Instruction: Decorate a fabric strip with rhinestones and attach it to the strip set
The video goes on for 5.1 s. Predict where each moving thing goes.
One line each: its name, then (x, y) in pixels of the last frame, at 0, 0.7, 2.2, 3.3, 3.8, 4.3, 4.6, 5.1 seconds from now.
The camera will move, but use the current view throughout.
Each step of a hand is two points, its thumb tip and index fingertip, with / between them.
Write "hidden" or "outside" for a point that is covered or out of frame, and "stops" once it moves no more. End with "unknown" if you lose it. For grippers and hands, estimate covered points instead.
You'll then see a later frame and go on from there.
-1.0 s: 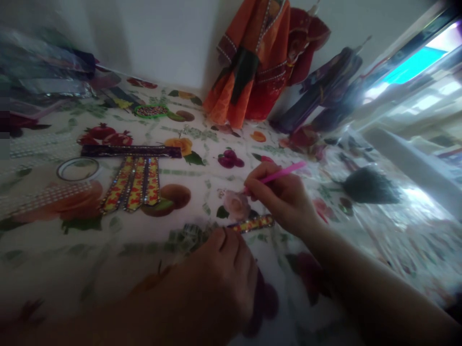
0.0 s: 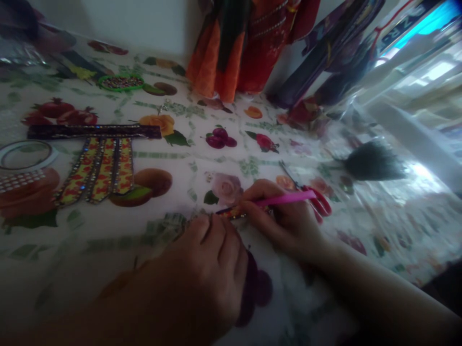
pink rhinestone picker pen: (277, 200) (295, 192) (242, 168) (246, 166) (243, 167) (248, 163) (277, 161) (274, 197)
right hand: (244, 208)/(240, 206) (256, 195)/(256, 202) (215, 177)/(217, 183) (218, 175)/(222, 182) (216, 177)/(218, 183) (219, 170)/(224, 179) (237, 174)/(238, 186) (242, 206)/(239, 207)

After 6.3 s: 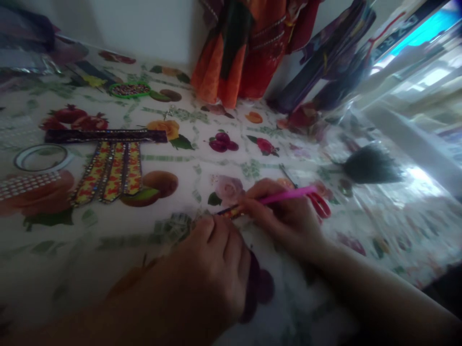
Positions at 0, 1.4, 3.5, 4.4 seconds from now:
pink rhinestone picker pen: (279, 197) (250, 160) (248, 160) (240, 173)
right hand: (248, 203)/(246, 205) (225, 167)/(226, 173) (226, 165)/(227, 172) (213, 184)/(213, 186)

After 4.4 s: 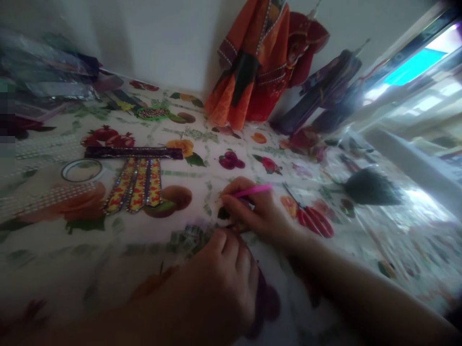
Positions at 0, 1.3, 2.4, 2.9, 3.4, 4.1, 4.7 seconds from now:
pink rhinestone picker pen: (249, 191) (248, 193) (257, 198) (226, 200) (220, 200) (226, 198) (281, 214)
left hand: (243, 274)/(242, 255) (244, 275)/(243, 257) (251, 274)/(246, 255) (253, 274)/(245, 258) (253, 276)/(245, 259) (251, 278)/(246, 261) (244, 276)/(246, 251)
right hand: (224, 199)/(224, 201) (225, 199)/(226, 200) (226, 206)/(224, 204) (200, 213)/(197, 213) (198, 213)/(194, 212) (201, 212)/(200, 214) (252, 221)/(246, 221)

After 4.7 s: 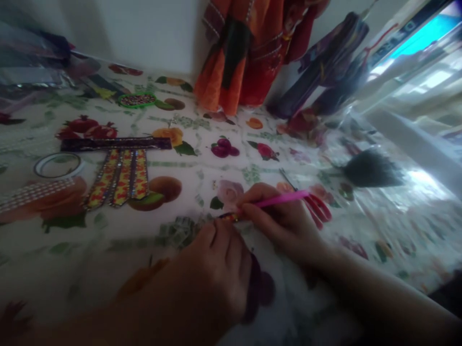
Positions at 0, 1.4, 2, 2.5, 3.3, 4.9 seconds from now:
pink rhinestone picker pen: (274, 200) (295, 192) (276, 196) (277, 170) (248, 151) (254, 159)
yellow patterned fabric strip: (234, 216) (244, 214) (238, 216) (244, 214) stops
right hand: (244, 210)/(238, 210) (259, 195)/(257, 204) (248, 202)/(246, 206) (247, 177)/(245, 181) (224, 155)/(224, 163) (233, 165)/(233, 173)

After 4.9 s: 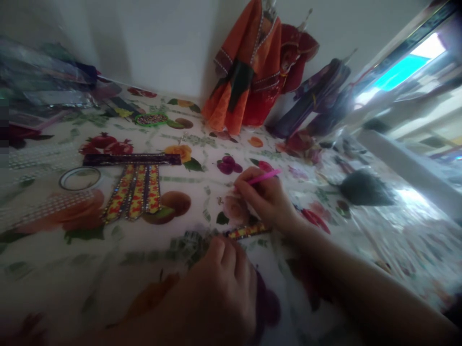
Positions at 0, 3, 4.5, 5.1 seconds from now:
pink rhinestone picker pen: (258, 179) (239, 205) (268, 215) (255, 171)
yellow patterned fabric strip: (248, 231) (243, 235) (251, 232) (266, 230)
left hand: (244, 279)/(239, 259) (232, 273)/(239, 256) (241, 257)/(243, 250) (258, 261)/(253, 254)
right hand: (239, 183)/(238, 190) (233, 210)/(216, 197) (251, 207)/(241, 212) (248, 168)/(234, 157)

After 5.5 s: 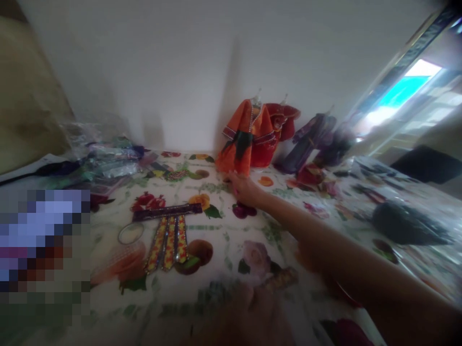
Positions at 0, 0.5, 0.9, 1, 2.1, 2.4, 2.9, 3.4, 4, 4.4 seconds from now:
pink rhinestone picker pen: (234, 188) (233, 192) (239, 207) (244, 216) (265, 235) (257, 252) (276, 253) (275, 263) (306, 285) (308, 264)
yellow patterned fabric strip: (279, 281) (281, 280) (280, 280) (280, 279) (272, 280) (268, 276) (261, 270) stops
left hand: (282, 312)/(274, 313) (285, 310)/(272, 313) (286, 316)/(275, 315) (284, 315)/(276, 310) (279, 327)/(274, 300) (266, 312)/(255, 274) (274, 334)/(264, 298) (280, 343)/(267, 312) (276, 340)/(266, 308) (265, 321)/(260, 294)
right hand: (235, 187)/(223, 182) (232, 189)/(220, 184) (237, 208)/(223, 201) (242, 218)/(227, 210) (247, 239)/(245, 237) (247, 251)/(235, 243) (263, 250)/(250, 245) (265, 265)/(248, 260) (290, 276)/(270, 264) (281, 254)/(262, 245)

